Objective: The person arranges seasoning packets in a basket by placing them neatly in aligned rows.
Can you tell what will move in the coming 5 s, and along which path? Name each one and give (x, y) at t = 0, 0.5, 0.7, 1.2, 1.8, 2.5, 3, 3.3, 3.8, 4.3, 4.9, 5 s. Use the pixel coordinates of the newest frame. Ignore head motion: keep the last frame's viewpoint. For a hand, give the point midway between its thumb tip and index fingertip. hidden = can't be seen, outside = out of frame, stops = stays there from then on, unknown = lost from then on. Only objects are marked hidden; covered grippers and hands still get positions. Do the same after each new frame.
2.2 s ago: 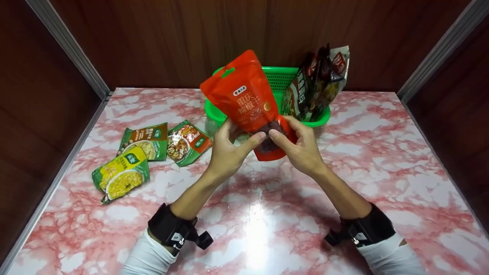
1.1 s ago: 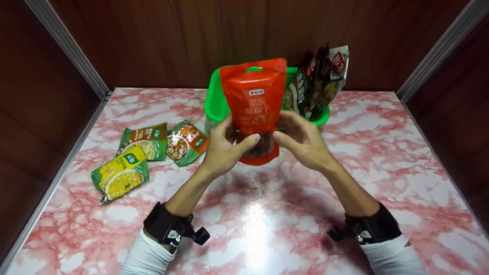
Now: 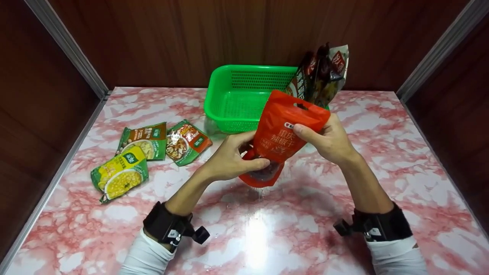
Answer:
red dried chili pouch: (281, 138) (282, 140) (282, 139) (305, 114) (326, 95) (327, 92) (326, 88) (312, 78) (286, 68) (279, 76) (277, 79) (276, 79)
left hand: (275, 147) (274, 148) (274, 147) (259, 122) (249, 115) stops
right hand: (295, 119) (294, 123) (294, 123) (323, 96) (351, 80) (351, 79) (346, 78) (330, 69) (300, 61) (289, 60) (282, 61) (282, 62)

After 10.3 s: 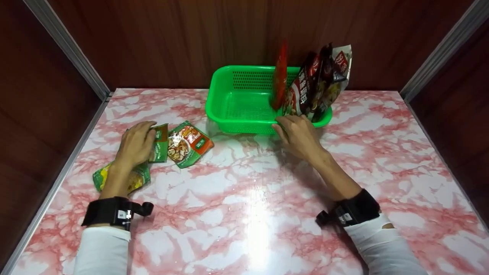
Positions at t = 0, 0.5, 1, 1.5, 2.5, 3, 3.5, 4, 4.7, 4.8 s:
brown and green soup packet: (157, 144) (158, 144) (157, 146) (155, 137) (238, 116) (261, 118) (269, 124) (271, 126) stops
left hand: (160, 123) (159, 126) (159, 126) (156, 113) (214, 91) (239, 92) (249, 98) (253, 100) stops
right hand: (277, 120) (277, 120) (277, 120) (277, 120) (277, 119) (287, 108) (283, 121) (283, 126) (283, 130) (285, 130)

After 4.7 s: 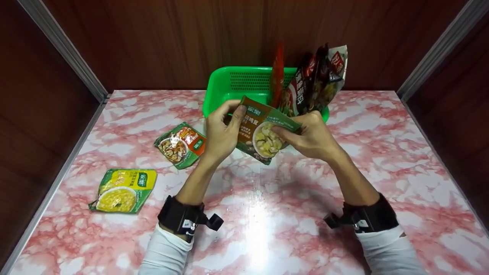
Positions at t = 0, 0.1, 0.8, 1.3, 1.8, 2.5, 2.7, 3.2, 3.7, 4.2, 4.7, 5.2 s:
brown and green soup packet: (264, 129) (264, 129) (292, 99) (293, 94) (292, 91) (274, 84) (267, 88) (264, 99) (262, 101) (268, 101) stops
left hand: (250, 103) (249, 103) (240, 112) (239, 119) stops
right hand: (280, 131) (281, 130) (308, 106) (312, 105) (313, 105) (286, 89) (280, 93) (272, 98) (273, 100) (280, 100) (278, 101) (277, 107)

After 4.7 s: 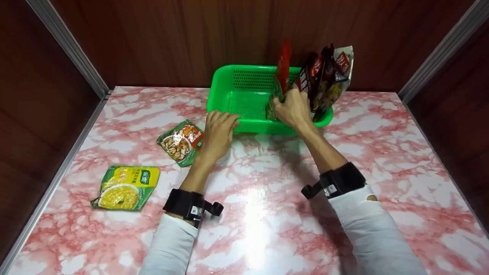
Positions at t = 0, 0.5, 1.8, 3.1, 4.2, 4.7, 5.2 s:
orange and green soup packet: (181, 143) (181, 143) (181, 143) (192, 147) (191, 156) (194, 163) (225, 153)
left hand: (244, 117) (244, 117) (244, 117) (199, 133) (199, 142) (206, 147) (223, 139)
right hand: (284, 100) (283, 106) (284, 121) stops

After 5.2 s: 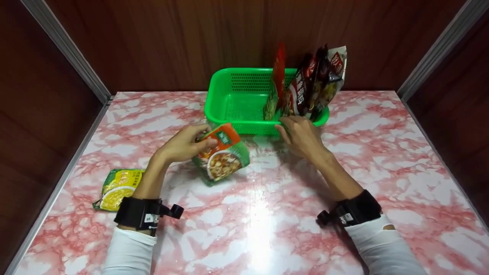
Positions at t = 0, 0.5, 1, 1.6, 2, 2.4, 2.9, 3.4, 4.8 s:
orange and green soup packet: (221, 154) (250, 123) (261, 115) (261, 115) (267, 121) (273, 124) (272, 126) (273, 126) (277, 126)
left hand: (220, 141) (240, 113) (250, 106) (249, 107) (256, 111) (262, 115) (262, 117) (262, 117) (241, 120)
right hand: (281, 121) (284, 123) (291, 129) (296, 102) (288, 111) (286, 122) (289, 127) (287, 126) (292, 123)

